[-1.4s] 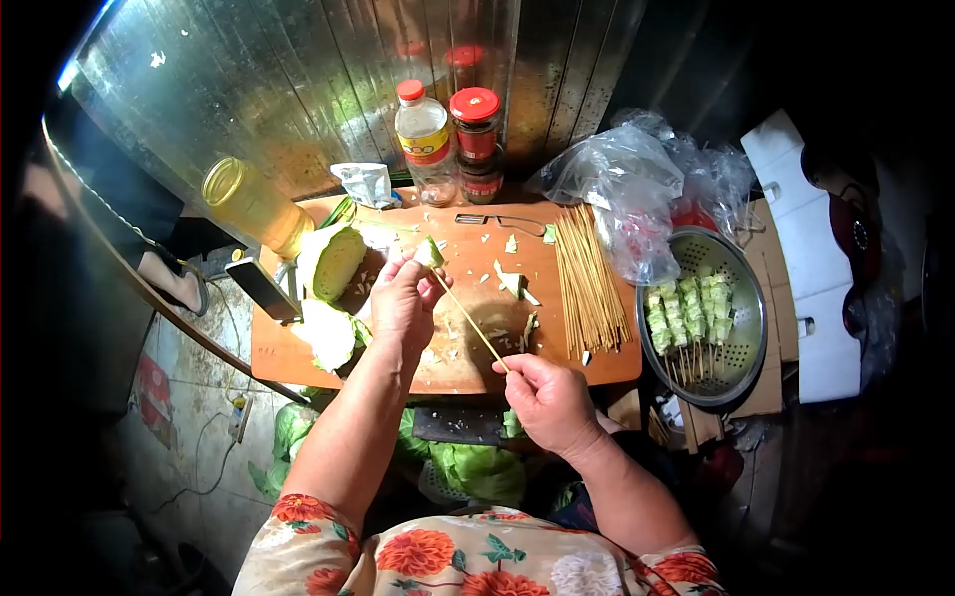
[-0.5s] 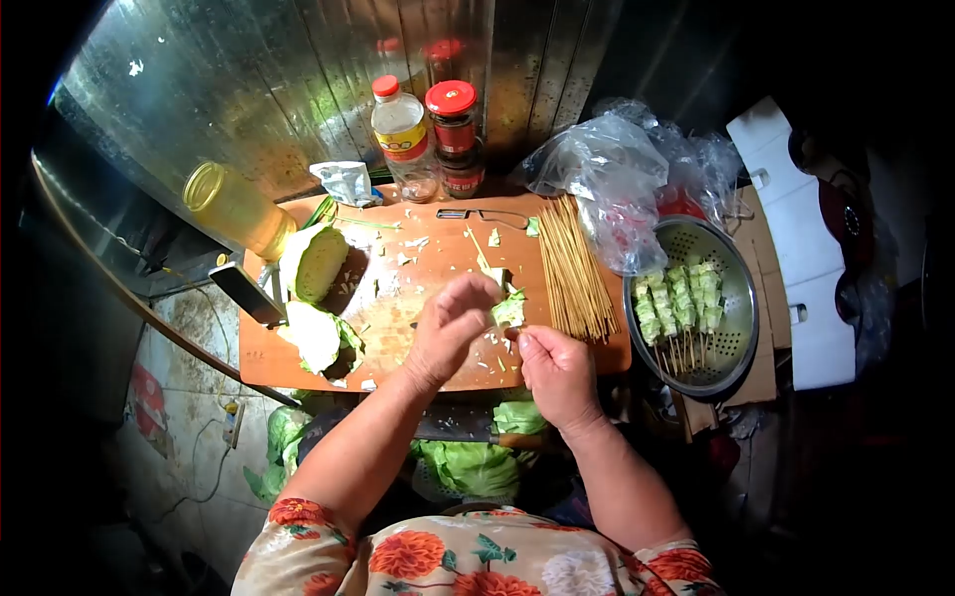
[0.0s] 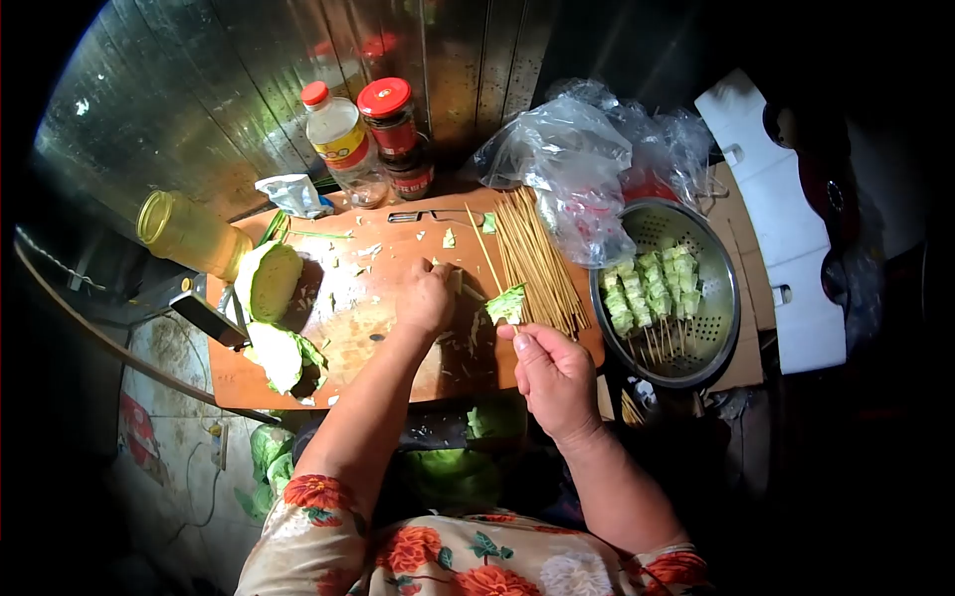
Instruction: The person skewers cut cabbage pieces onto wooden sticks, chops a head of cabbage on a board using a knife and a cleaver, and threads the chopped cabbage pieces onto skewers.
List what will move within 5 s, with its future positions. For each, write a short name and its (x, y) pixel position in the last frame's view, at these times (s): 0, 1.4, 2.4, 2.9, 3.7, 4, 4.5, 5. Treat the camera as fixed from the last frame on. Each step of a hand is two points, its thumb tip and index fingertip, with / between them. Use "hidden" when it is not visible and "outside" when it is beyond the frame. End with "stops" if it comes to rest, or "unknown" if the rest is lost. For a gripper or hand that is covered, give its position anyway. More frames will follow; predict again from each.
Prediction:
wooden skewer: (494, 277) (381, 324) (460, 288) (470, 297) (478, 306) stops
cabbage wedge: (284, 358) (284, 358) (284, 358) (280, 355) (353, 394) (374, 375) (364, 369) (367, 369)
small green cabbage piece: (506, 305) (399, 351) (463, 297) (472, 304) stops
small triangular cabbage piece: (452, 277) (330, 258) (452, 284) (463, 294) stops
left hand: (453, 279)/(448, 271) (310, 279)/(304, 255) (249, 336)/(248, 329) (271, 361)/(256, 351) (344, 429)/(349, 369) (369, 379)/(371, 321) (350, 376)/(349, 348) (350, 374)/(346, 344)
right hand: (519, 337)/(501, 333) (403, 387)/(389, 394) (451, 331)/(445, 334) (463, 370)/(465, 345) (434, 387)/(431, 364) (416, 394)/(408, 370) (377, 380)/(372, 348) (364, 379)/(375, 348)

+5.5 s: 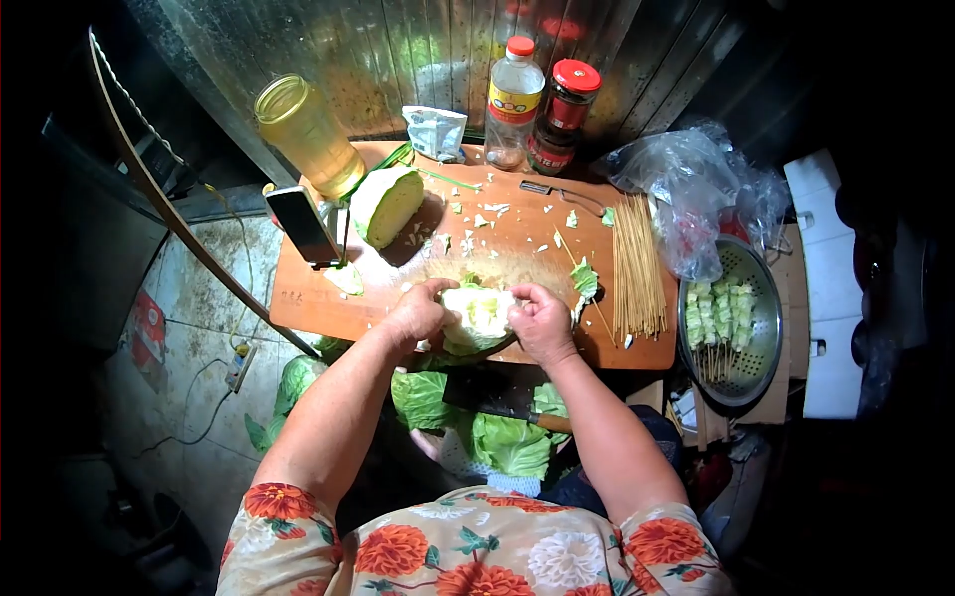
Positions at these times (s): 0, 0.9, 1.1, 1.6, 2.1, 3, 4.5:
cleaver with wooden handle: (497, 396) (497, 396) (496, 395) (490, 393) (547, 308) (527, 318) (525, 318)
cabbage wedge: (475, 320) (421, 267) (418, 274) stops
left hand: (457, 319)/(455, 290) (458, 302)/(456, 278) (499, 336)/(491, 298) (465, 286)/(453, 260) (503, 320)/(498, 298) (511, 313)/(498, 301) (515, 328)/(496, 322)
right hand: (510, 311)/(510, 299) (524, 392)/(520, 381) (544, 425)/(544, 417) (555, 428)/(552, 414) (560, 388)/(565, 382) (543, 385)/(552, 381) (532, 392)/(538, 391)

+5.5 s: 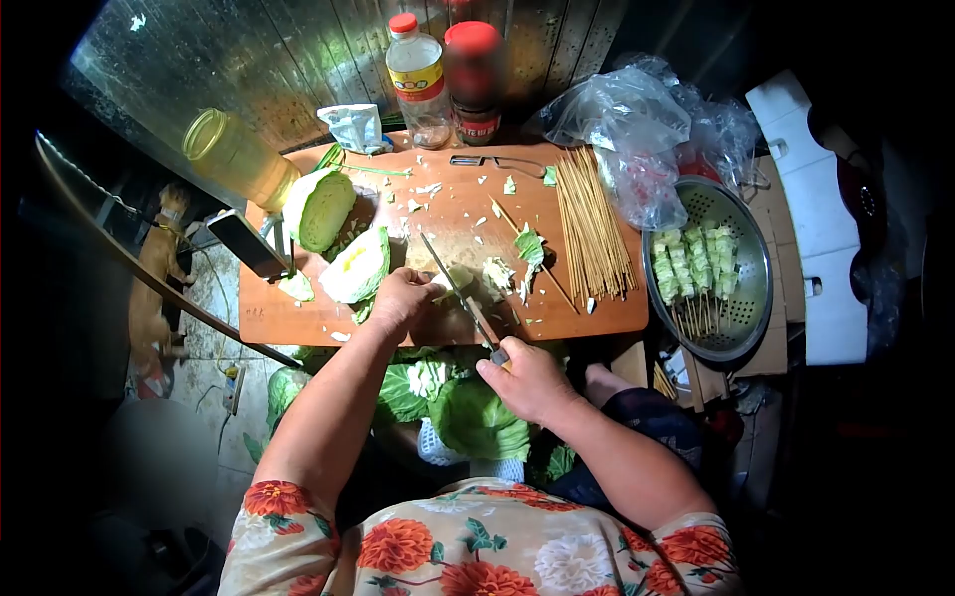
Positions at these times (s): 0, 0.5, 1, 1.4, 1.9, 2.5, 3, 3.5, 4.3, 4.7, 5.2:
wooden skewer: (534, 255) (534, 255) (534, 255) (534, 255) (534, 255) (534, 255) (534, 255) (534, 255) (530, 254) (487, 234) (411, 278)
cleaver with wooden handle: (460, 295) (460, 296) (446, 287) (453, 278) (468, 281) (463, 275) (493, 261) (508, 369) (462, 404) stops
small green cabbage piece: (531, 250) (531, 250) (531, 250) (531, 250) (531, 250) (531, 250) (531, 250) (531, 250) (529, 252) (491, 240) (436, 301)
small triangular cabbage piece: (527, 241) (527, 241) (527, 241) (527, 241) (527, 241) (527, 241) (527, 241) (527, 241) (525, 243) (481, 227) (418, 297)
pale cabbage heart chunk: (445, 285) (442, 284) (434, 284) (445, 274) (451, 274) (445, 269) (446, 265) (388, 227) (443, 243) (378, 223) (329, 216)
left hand: (439, 285)/(429, 288) (440, 281)/(432, 282) (430, 279)/(428, 283) (440, 281)/(430, 274) (448, 276)/(439, 273) (447, 275)/(435, 262) (443, 271)/(433, 262) (370, 221)/(385, 224) (439, 252)/(442, 222) (387, 238)/(384, 217) (336, 228)/(333, 205)
right hand: (482, 364)/(501, 359) (485, 362)/(503, 361) (471, 343)/(486, 340) (482, 346)/(498, 336) (498, 345)/(512, 337) (488, 333)/(505, 332) (519, 318)/(536, 313) (576, 393)/(576, 384) (545, 283)/(549, 274) (508, 278)/(510, 276) (471, 351)/(472, 333)

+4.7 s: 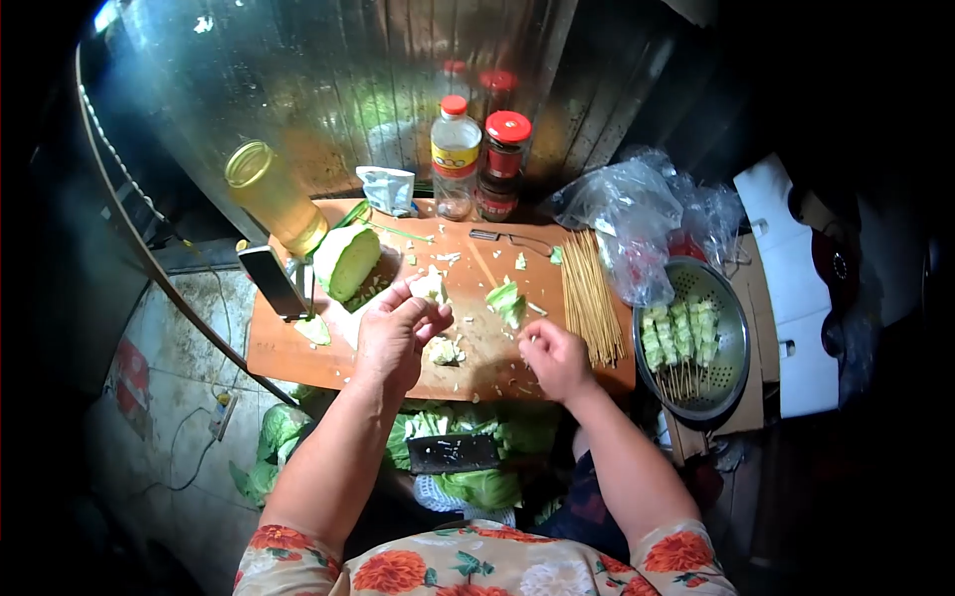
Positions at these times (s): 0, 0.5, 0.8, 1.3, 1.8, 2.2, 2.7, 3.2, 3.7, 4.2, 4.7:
wooden skewer: (506, 304) (443, 338) (447, 340) (475, 327) (496, 310) (492, 320) (467, 338) (464, 339) (468, 340) (479, 337) (493, 323)
small green cabbage piece: (510, 310) (467, 359) (470, 357) (488, 342) (509, 335) (505, 340) (486, 361) (483, 361) (485, 362) (494, 357) (504, 340)
small triangular cabbage piece: (501, 298) (448, 354) (451, 353) (480, 328) (503, 316) (497, 322) (474, 345) (472, 346) (473, 346) (483, 342) (498, 323)
pale cabbage heart chunk: (428, 288) (390, 274) (398, 271) (470, 310) (493, 297) (487, 301) (463, 325) (460, 327) (463, 328) (476, 324) (489, 307)
small pale cabbage piece: (445, 352) (445, 352) (445, 352) (445, 352) (445, 352) (451, 350) (430, 279) (422, 276) (438, 283) (467, 305) (482, 292)
left hand: (430, 300)/(427, 281) (387, 286)/(382, 264) (402, 284)/(393, 255) (452, 325)/(462, 298) (434, 316)/(433, 303) (451, 358)/(442, 346) (416, 275)/(417, 278) (410, 274)/(410, 269) (431, 283)/(422, 273) (455, 305)/(449, 294) (452, 292)/(440, 272)
right hand: (523, 344)/(524, 341) (495, 402)/(497, 387) (495, 403)/(494, 390) (502, 388)/(494, 381) (518, 376)/(510, 367) (514, 379)/(507, 370) (500, 398)/(495, 391) (499, 397)/(495, 390) (495, 402)/(491, 395) (502, 397)/(496, 389) (511, 379)/(511, 369)

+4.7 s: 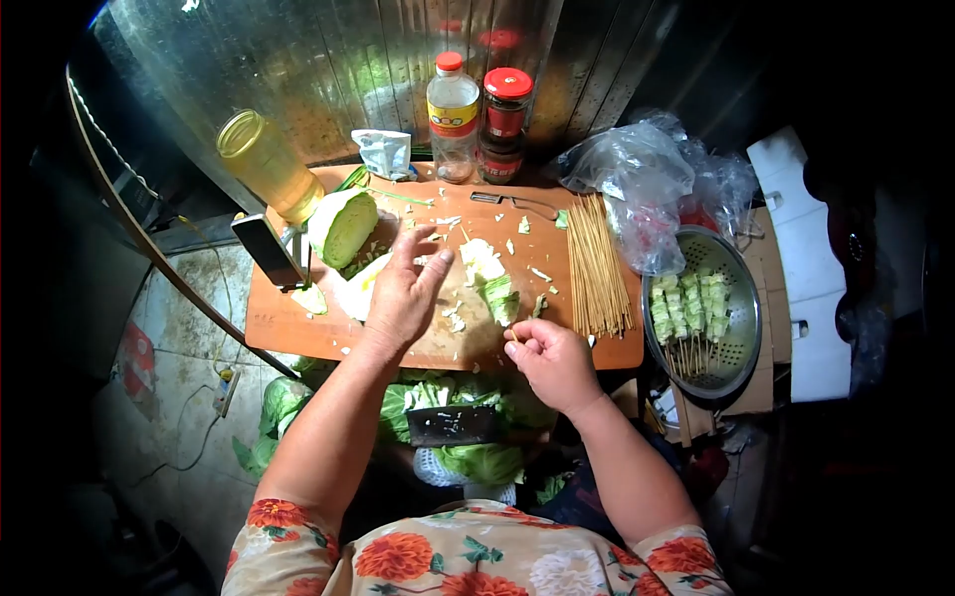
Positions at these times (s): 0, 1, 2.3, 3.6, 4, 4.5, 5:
wooden skewer: (491, 288) (562, 299) stops
cleaver with wooden handle: (466, 426) (455, 427) (458, 305) (445, 307) (443, 312) (431, 302) (455, 271)
cabbage wedge: (361, 291) (380, 290) (430, 308) (420, 314) (421, 314) (416, 314) (367, 305)
small green cabbage piece: (503, 305) (559, 292) stops
small triangular cabbage piece: (495, 288) (556, 280) stops
pale cabbage heart chunk: (486, 270) (551, 267) stops
small pale cabbage piece: (477, 253) (547, 255) stops
left hand: (446, 253)/(435, 233) (375, 294)/(353, 277) (421, 287)/(423, 284) (404, 296)/(396, 284) (403, 291)/(397, 281) (399, 294)/(395, 282) (424, 289)/(431, 267)
right hand: (510, 348)/(511, 337) (510, 430)/(514, 421) (493, 386)/(496, 350) (489, 389)/(487, 348) (488, 395)/(484, 367) (463, 367)/(463, 342) (483, 367)/(485, 330)

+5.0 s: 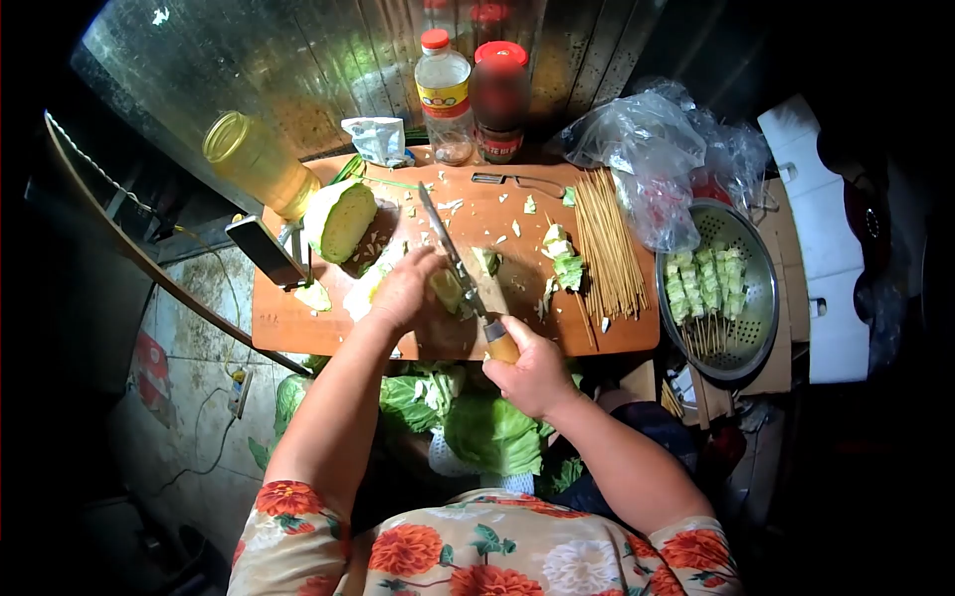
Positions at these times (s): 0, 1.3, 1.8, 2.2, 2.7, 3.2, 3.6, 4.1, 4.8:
cleaver with wooden handle: (457, 261) (468, 289) (463, 307) (450, 299) (474, 271) (480, 257) (424, 313) (428, 331) (413, 305)
cabbage wedge: (367, 295) (367, 295) (367, 295) (367, 295) (367, 295) (386, 306) (409, 311) (409, 309) (398, 317)
thick cabbage slice: (445, 289) (451, 287) (452, 287) (457, 283) (486, 247) stops
left hand: (428, 279)/(434, 256) (444, 302)/(439, 282) (440, 303)/(434, 288) (440, 301)/(433, 286) (447, 263)/(446, 245) (399, 265)/(389, 235) (402, 306)/(392, 287) (401, 302)/(391, 292) (388, 309)/(375, 291)
right hand: (491, 360)/(492, 320) (500, 363)/(503, 337) (504, 383)/(504, 355) (493, 369)/(494, 337) (502, 344)/(506, 319) (500, 342)/(501, 325) (475, 401)/(477, 363) (476, 405)/(477, 373) (453, 382)/(458, 346)

